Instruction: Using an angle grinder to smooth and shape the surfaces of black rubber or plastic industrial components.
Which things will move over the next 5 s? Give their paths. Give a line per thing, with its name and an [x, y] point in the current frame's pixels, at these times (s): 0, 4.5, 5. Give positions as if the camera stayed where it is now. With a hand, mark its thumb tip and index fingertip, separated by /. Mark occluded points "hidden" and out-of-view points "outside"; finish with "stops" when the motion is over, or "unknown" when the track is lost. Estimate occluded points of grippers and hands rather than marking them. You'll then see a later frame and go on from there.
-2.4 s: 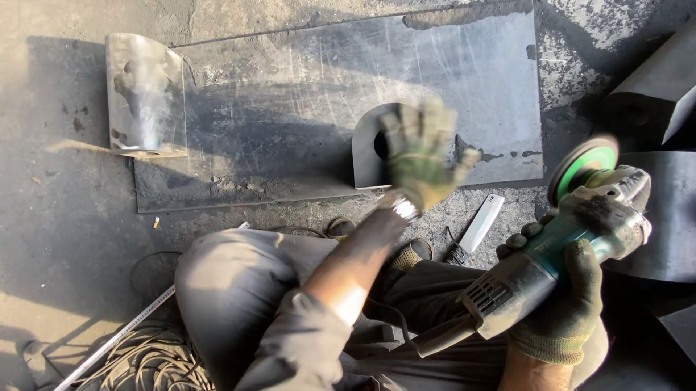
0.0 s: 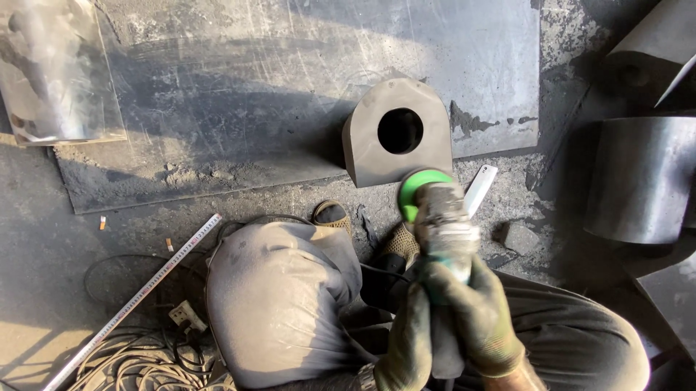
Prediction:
angle grinder with green disc: [446, 255] [459, 259] [459, 263]
left hand: [467, 386]/[465, 343] [438, 317]/[450, 293] unknown

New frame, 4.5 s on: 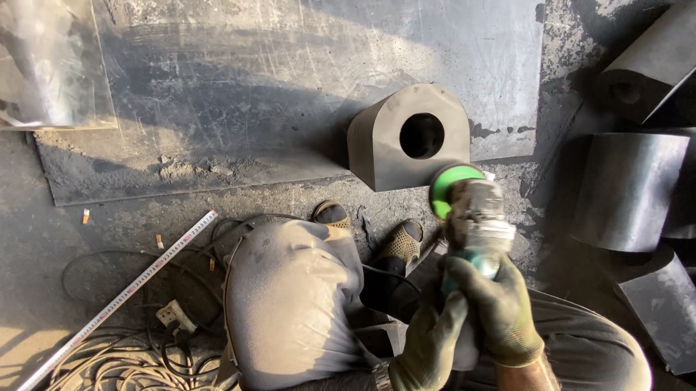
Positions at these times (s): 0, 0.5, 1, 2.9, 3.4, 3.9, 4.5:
angle grinder with green disc: [474, 252] [475, 256] [505, 262] [431, 237] [447, 229] [466, 224] [479, 251]
right hand: [449, 272]/[449, 257] [452, 272]/[447, 260] [485, 274]/[477, 269] [419, 267]/[421, 243] [428, 253]/[427, 240] [448, 244]/[442, 231] [465, 258]/[459, 247]

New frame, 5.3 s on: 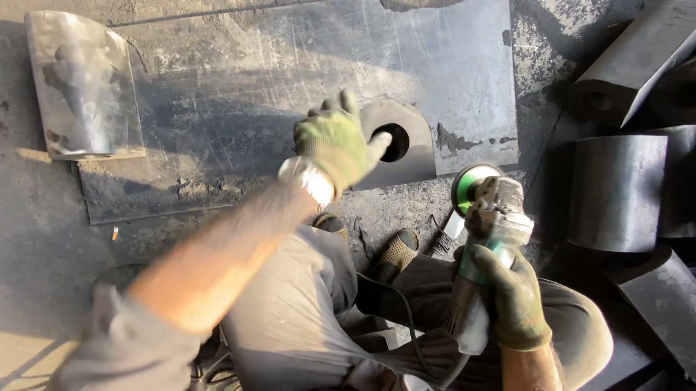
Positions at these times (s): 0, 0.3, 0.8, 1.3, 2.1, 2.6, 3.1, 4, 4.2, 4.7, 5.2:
angle grinder with green disc: [489, 248] [468, 255] [413, 269] [409, 262] [446, 245] [449, 233] [441, 229] [445, 223] [414, 249] [408, 257] [414, 258]
black D-shaped block with bore hole: [391, 146] [384, 145] [391, 147] [396, 145] [395, 149] [392, 148] [389, 150] [389, 152] [388, 149] [384, 157] [386, 159]
left hand: [388, 143]/[349, 105] [374, 134]/[352, 112] [395, 125]/[426, 106] [395, 125]/[402, 97] [396, 127]/[403, 98] [396, 128]/[396, 102] [399, 121]/[400, 100] [403, 104]/[403, 106] [403, 103]/[404, 107] [409, 111]/[409, 116] [405, 112]/[407, 119]
right hand: [485, 253]/[475, 244] [458, 271]/[453, 260] [399, 291]/[399, 259] [390, 288]/[395, 257] [430, 261]/[431, 246] [433, 252]/[434, 239] [424, 246]/[427, 231] [424, 240]/[426, 224] [410, 264]/[410, 244] [402, 276]/[402, 249] [408, 275]/[407, 250]

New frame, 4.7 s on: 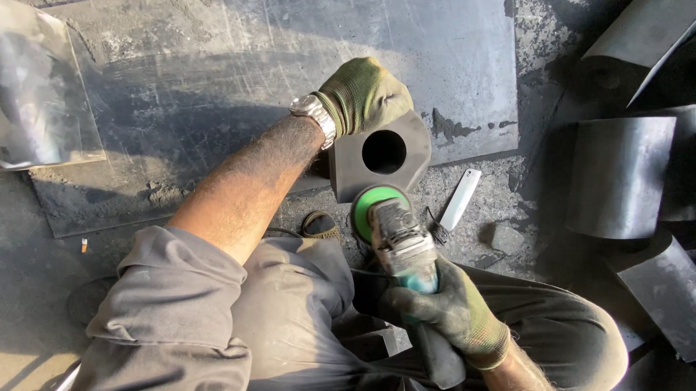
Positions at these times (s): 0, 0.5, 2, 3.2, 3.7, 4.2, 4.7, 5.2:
angle grinder with green disc: [411, 267] [418, 268] [411, 279] [432, 252] [427, 256] [428, 257] [425, 257] [433, 251]
black D-shaped block with bore hole: [381, 152] [383, 153] [363, 145] [371, 145] [373, 144] [368, 142] stops
left hand: [408, 102]/[408, 106] [403, 103]/[405, 110] [363, 143]/[397, 64] [365, 145]/[407, 72] stops
right hand: [405, 291]/[403, 257] [411, 288]/[409, 258] [397, 311]/[396, 270] [416, 274]/[418, 251] [414, 279]/[417, 249] [412, 283]/[415, 252] [412, 283]/[415, 252] [414, 277]/[417, 246]

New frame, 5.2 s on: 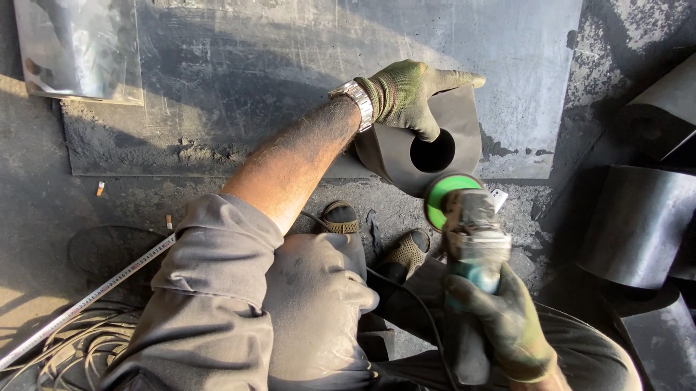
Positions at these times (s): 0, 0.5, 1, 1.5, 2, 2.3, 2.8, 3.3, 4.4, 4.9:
angle grinder with green disc: [476, 261] [484, 261] [488, 262] [487, 255] [480, 272] [458, 263] [474, 262] [484, 263] [524, 257] [431, 275]
left hand: [423, 143]/[480, 74] [433, 140]/[480, 76] [455, 100]/[478, 81] [457, 100]/[472, 81] [461, 101]/[474, 83] [460, 102]/[475, 83] [459, 101]/[476, 80] [463, 99]/[477, 79] [416, 135]/[416, 84] [412, 136]/[445, 104]
right hand: [456, 283]/[457, 253] [464, 282]/[464, 261] [462, 284]/[460, 264] [465, 282]/[465, 260] [461, 293]/[464, 268] [442, 287]/[445, 262] [456, 286]/[459, 259] [463, 287]/[463, 262] [511, 277]/[501, 259] [411, 307]/[415, 263]

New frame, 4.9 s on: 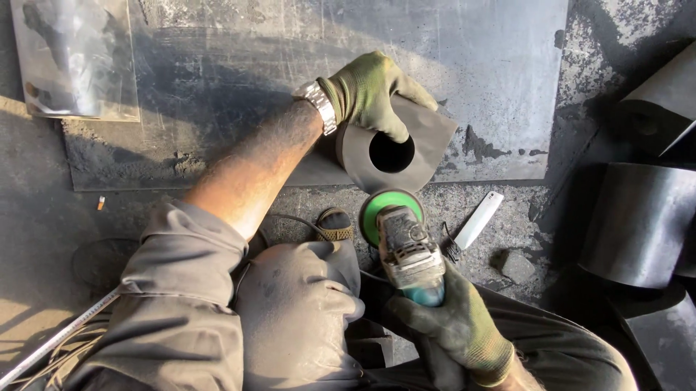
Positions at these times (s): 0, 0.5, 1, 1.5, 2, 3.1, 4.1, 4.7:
angle grinder with green disc: [416, 274] [463, 239] [466, 222] [470, 215] [468, 241] [433, 268] [573, 241] [538, 259]
black D-shaped block with bore hole: [395, 147] [389, 147] [390, 148] [388, 147] [389, 148] [388, 147] [388, 131] [340, 107]
left hand: [395, 139]/[426, 107] [420, 95]/[414, 101] [419, 92]/[410, 100] [418, 89]/[411, 93] [418, 93]/[409, 100] [415, 91]/[405, 99] [456, 233]/[462, 192] [340, 113]/[315, 19]
right hand: [398, 305]/[402, 262] [440, 271]/[441, 247] [444, 255]/[445, 233] [455, 246]/[458, 220] [446, 266]/[448, 242] [427, 298]/[425, 256] [566, 242]/[540, 231] [527, 281]/[524, 261]

